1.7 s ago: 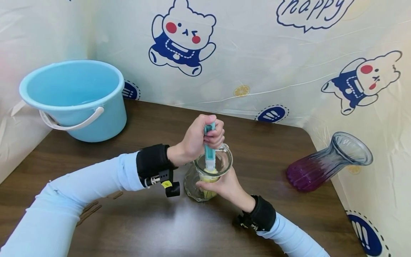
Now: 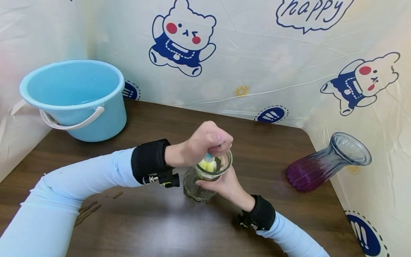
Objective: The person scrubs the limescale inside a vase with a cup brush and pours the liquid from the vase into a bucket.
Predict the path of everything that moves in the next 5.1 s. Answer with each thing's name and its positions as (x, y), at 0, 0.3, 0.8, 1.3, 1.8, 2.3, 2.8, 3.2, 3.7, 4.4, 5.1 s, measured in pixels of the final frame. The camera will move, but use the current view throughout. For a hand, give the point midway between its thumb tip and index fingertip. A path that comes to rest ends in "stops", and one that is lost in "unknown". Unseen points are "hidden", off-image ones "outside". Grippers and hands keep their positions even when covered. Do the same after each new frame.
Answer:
cup brush with yellow sponge and teal handle: (209, 157) (210, 161) (213, 153) (215, 144) (211, 156) (204, 160) (211, 149) (212, 139) (206, 156) (208, 153) (208, 148)
left hand: (209, 140) (212, 146) (218, 129) (232, 111) (233, 129) (223, 133) (226, 105) (221, 78) (216, 110) (212, 102) (203, 91)

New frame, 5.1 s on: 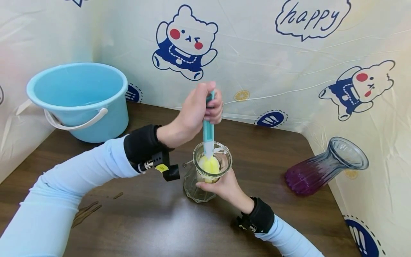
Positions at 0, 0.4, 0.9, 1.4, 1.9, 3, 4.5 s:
cup brush with yellow sponge and teal handle: (209, 148) (208, 163) (207, 154) (203, 140) (208, 156) (207, 149) (215, 155)
left hand: (205, 94) (210, 124) (206, 107) (185, 86) (198, 123) (187, 121) (220, 138)

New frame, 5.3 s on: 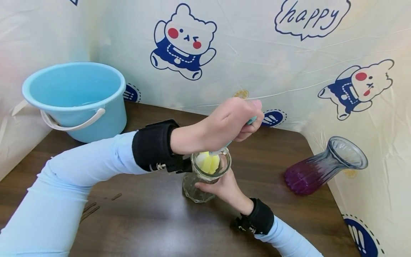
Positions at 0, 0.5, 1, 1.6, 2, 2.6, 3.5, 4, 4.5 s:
cup brush with yellow sponge and teal handle: (216, 151) (208, 160) (211, 152) (216, 132) (213, 145) (206, 161) (207, 135) (209, 160) (210, 164)
left hand: (242, 119) (229, 134) (224, 110) (227, 67) (224, 92) (216, 117) (195, 74) (203, 114) (209, 124)

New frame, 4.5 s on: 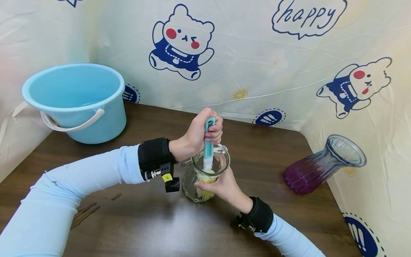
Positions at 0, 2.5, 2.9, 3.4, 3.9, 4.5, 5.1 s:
cup brush with yellow sponge and teal handle: (208, 163) (131, 135) (121, 151) (116, 164) (119, 170) (122, 171) (122, 172)
left hand: (206, 123) (148, 79) (153, 103) (146, 125) (155, 134) (150, 145) (148, 147)

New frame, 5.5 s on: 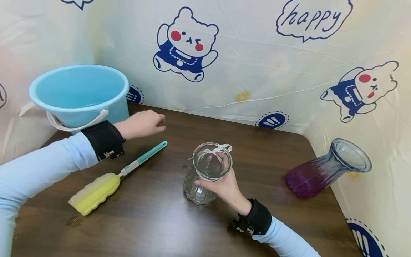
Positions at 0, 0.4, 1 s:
left hand: (157, 127) (150, 106) unknown

